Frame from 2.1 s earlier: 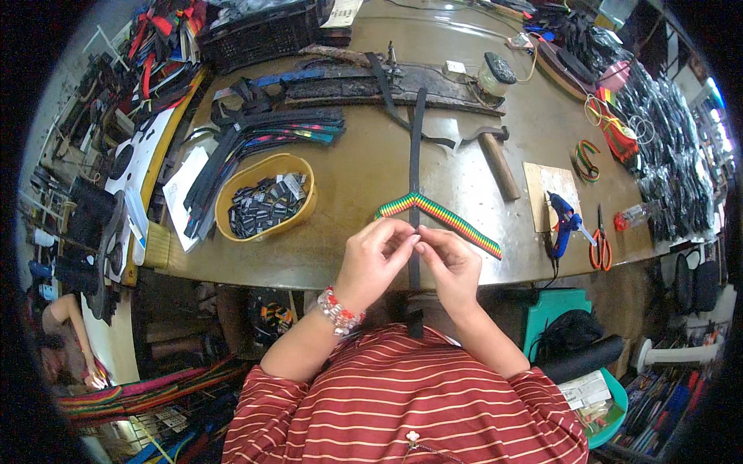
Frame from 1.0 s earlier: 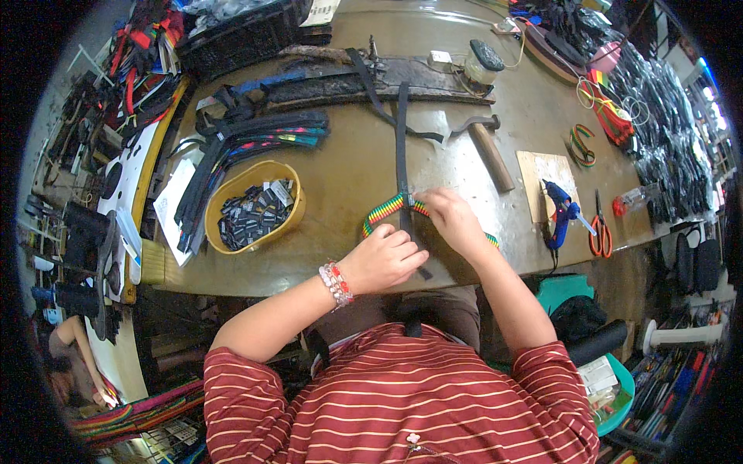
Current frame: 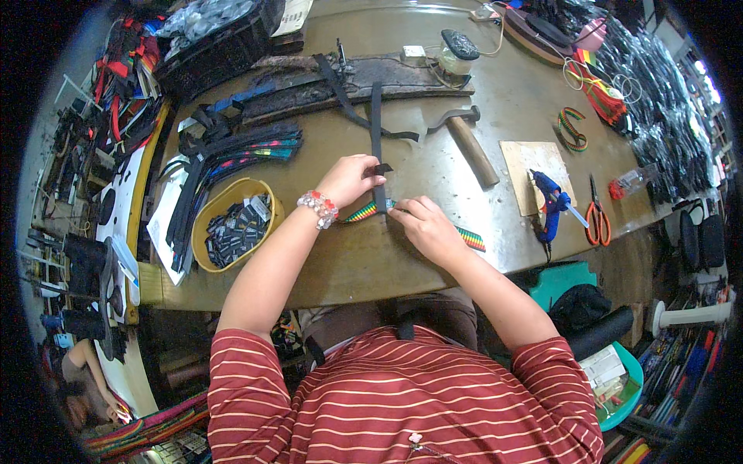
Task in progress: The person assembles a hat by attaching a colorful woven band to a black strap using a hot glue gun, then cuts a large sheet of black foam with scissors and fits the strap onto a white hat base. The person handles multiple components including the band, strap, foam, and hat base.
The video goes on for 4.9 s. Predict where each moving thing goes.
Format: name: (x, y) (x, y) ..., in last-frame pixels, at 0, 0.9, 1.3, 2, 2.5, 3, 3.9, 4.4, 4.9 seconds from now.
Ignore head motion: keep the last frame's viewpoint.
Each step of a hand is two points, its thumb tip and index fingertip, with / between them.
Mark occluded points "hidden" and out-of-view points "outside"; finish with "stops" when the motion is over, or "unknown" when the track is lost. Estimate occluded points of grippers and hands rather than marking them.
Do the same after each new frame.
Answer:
rainbow striped woven band: (387, 206) (392, 208) (410, 243) (392, 278) (374, 225) (400, 214) (394, 214) (385, 220) (385, 220)
black strap: (377, 162) (377, 160) (418, 191) (418, 210) (403, 172) (392, 171) (388, 217) (386, 234) (386, 234)
wooden-handled hammer: (469, 144) (461, 129) (453, 232) (488, 190) (485, 198) stops
small fabric label: (389, 204) (407, 228) (415, 240) hidden hidden hidden hidden hidden hidden
left hand: (383, 180)/(374, 170) (399, 234)/(387, 201) (431, 301)/(430, 255) (418, 284)/(425, 272) (378, 252)/(381, 231) (390, 206)/(386, 196) (388, 229)/(388, 225) outside outside
right hand: (408, 228)/(395, 212) (459, 141)/(466, 110) (449, 247)/(451, 212) (496, 213)/(494, 186) (407, 230)/(401, 212) (392, 134)/(406, 134) (409, 228)/(397, 208) (465, 372)/(443, 370) (538, 453)/(533, 440)

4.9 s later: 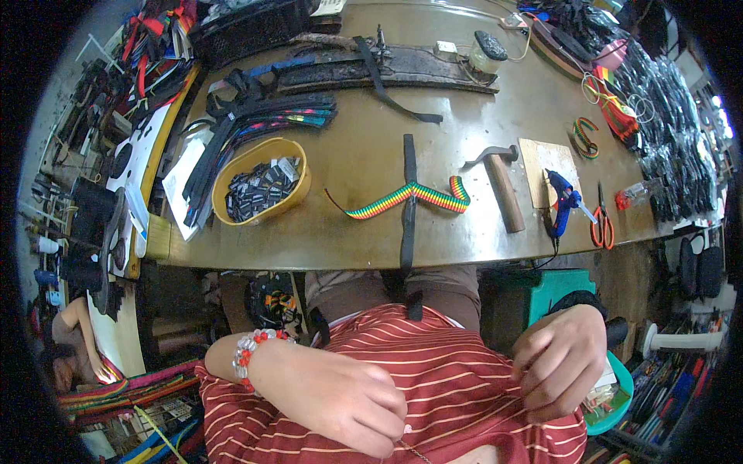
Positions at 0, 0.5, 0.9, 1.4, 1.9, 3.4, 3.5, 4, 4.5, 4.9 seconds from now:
small fabric label: hidden hidden (273, 158) (272, 146) (390, 228) (412, 237) (409, 236) (395, 236) (424, 233) (429, 238)
left hand: (363, 450)/(389, 445) (276, 176)/(287, 162) (269, 155)/(267, 149) (265, 146)/(260, 137) (374, 224)/(368, 217) (399, 234)/(403, 224) (396, 235)/(399, 225) (383, 235)/(384, 223) (407, 235)/(411, 220) (415, 240)/(419, 224)
right hand: (555, 417)/(550, 405) (477, 409)/(440, 409) (399, 369)/(396, 358) (354, 353)/(348, 342) (413, 246)/(415, 223) (429, 231)/(422, 221) (436, 230)/(429, 222) (453, 230)/(446, 221) (429, 244)/(430, 222) (433, 245)/(432, 230)

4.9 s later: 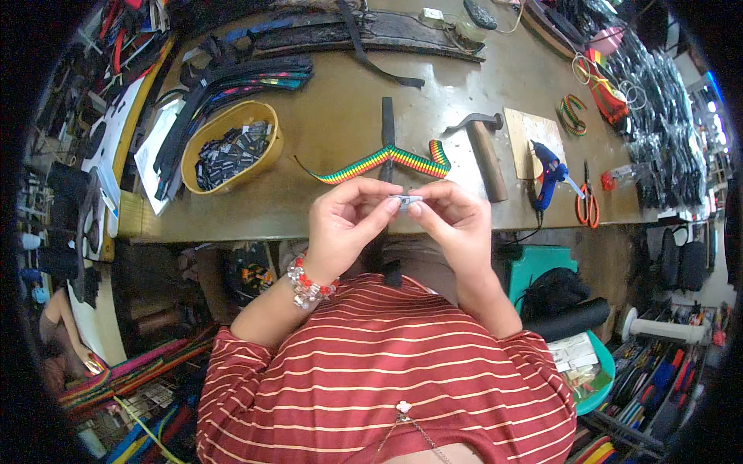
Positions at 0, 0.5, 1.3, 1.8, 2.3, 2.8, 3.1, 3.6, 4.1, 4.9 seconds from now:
black strap: (387, 166) (387, 166) (387, 166) (387, 166) (387, 166) (387, 166) (387, 166) (387, 166) (389, 170) (411, 142)
blue hot glue gun: (551, 171) (551, 171) (563, 146) (433, 152) (417, 147) (552, 171) stops
small fabric label: (406, 202) (394, 204) (370, 133) (364, 141) (358, 146) (397, 166) (403, 177) (387, 153) (390, 156) hidden
left hand: (391, 205)/(395, 187) (382, 205)/(387, 190) (352, 142)/(361, 135) (350, 145)/(356, 142) (345, 151)/(350, 147) (383, 167)/(387, 161) (391, 178)/(394, 175) (384, 149)/(373, 150) (383, 156)/(375, 152) (371, 175)/(383, 163)
right hand: (410, 209)/(410, 194) (400, 210)/(399, 198) (552, 152)/(567, 154) (428, 171)/(447, 154) (432, 154)/(448, 142) (524, 188)/(540, 187) (396, 190)/(400, 186) (407, 166)/(405, 155) (407, 173)/(399, 162) (400, 144)/(403, 139)

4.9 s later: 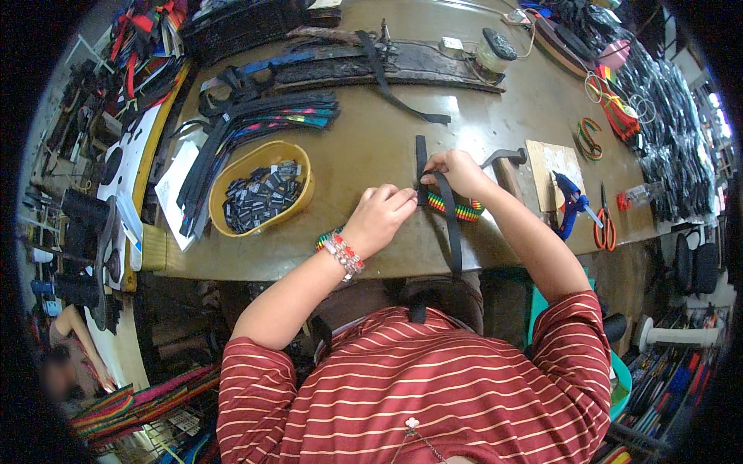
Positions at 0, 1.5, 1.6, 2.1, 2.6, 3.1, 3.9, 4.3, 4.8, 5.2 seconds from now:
rainbow striped woven band: (428, 197) (398, 254) (395, 263) (245, 88) (253, 76) stops
black strap: (440, 181) (427, 199) (425, 207) (228, 85) (230, 82) (230, 82) (230, 82) (230, 82) hidden hidden
wooden-handled hammer: (507, 177) (506, 152) (516, 144) stops
blue hot glue gun: (572, 200) (572, 200) (572, 200) (572, 200) (572, 200) (572, 200) (582, 177) (464, 178) (473, 174) (572, 200)
black strap: (385, 92) (385, 92) (385, 92) (385, 89) (420, 202) (415, 177) (419, 175) (419, 172) (418, 173) (416, 164)
left hand: (402, 214)/(413, 203) (431, 281)/(430, 264) (426, 274)/(433, 262) (219, 109)/(225, 107) (428, 145)/(432, 158) (405, 133)/(397, 100) (423, 213)/(416, 166) (431, 214)/(416, 155) (426, 215)/(412, 153) (419, 216)/(407, 155)
right hand: (427, 181)/(430, 175) (507, 167)/(510, 146) (516, 160)/(520, 139) (437, 124)/(442, 113) (441, 289)/(433, 278) (423, 279)/(425, 270) (573, 185)/(585, 188) (459, 195)/(474, 179) (481, 182)/(498, 179) (578, 205)/(583, 191)

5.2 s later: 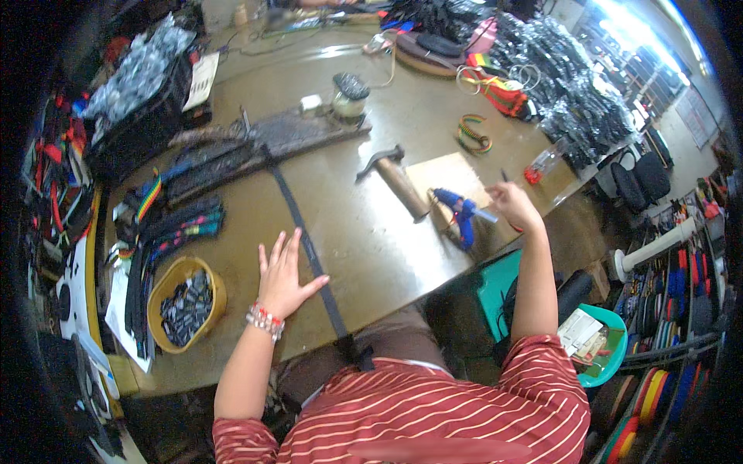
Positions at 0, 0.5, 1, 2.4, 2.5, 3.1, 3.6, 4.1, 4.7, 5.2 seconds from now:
rainbow striped woven band: (472, 135) (468, 132) (468, 82) (390, 138) (389, 138) (394, 137) (368, 206) (331, 302) (322, 249) (311, 252)
right hand: (483, 202)/(484, 186) (469, 128)/(470, 138) (448, 101)/(461, 89) (383, 177)/(392, 151) (384, 178)/(393, 153) (381, 180)/(396, 160) (373, 250)/(375, 236) (367, 334)/(378, 318) (338, 255)/(340, 244) (329, 249)/(326, 241)

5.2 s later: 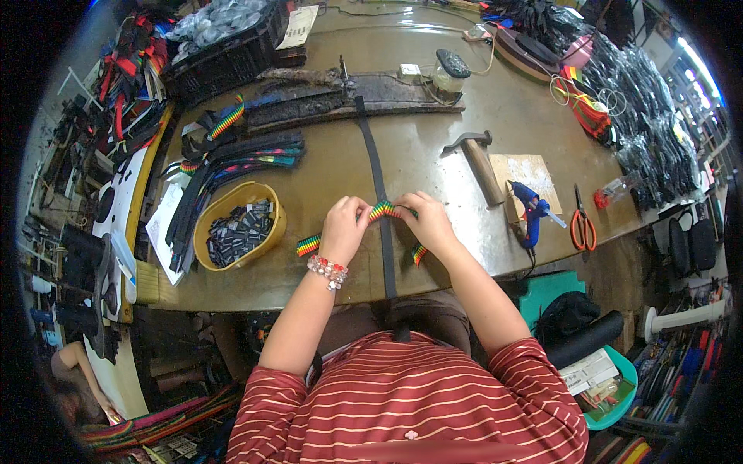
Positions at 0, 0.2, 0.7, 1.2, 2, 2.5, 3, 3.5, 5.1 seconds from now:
blue hot glue gun: (533, 206) (533, 206) (533, 206) (533, 206) (533, 206) (526, 207) (507, 179) (423, 198) (554, 213)
left hand: (369, 209)/(362, 209) (369, 211)/(365, 209) (377, 221)/(382, 214) (373, 217)/(380, 210) (371, 218)/(378, 209) (370, 216)/(379, 208) (377, 212)/(380, 193) (377, 213)/(373, 177) (258, 209)/(246, 209)
right hand: (400, 211)/(398, 203) (399, 212)/(397, 205) (398, 214)/(397, 208) (394, 216)/(394, 210) (501, 240)/(509, 242) (508, 227)/(541, 210) (513, 196)/(521, 189) (417, 217)/(442, 199) (499, 216)/(495, 215)

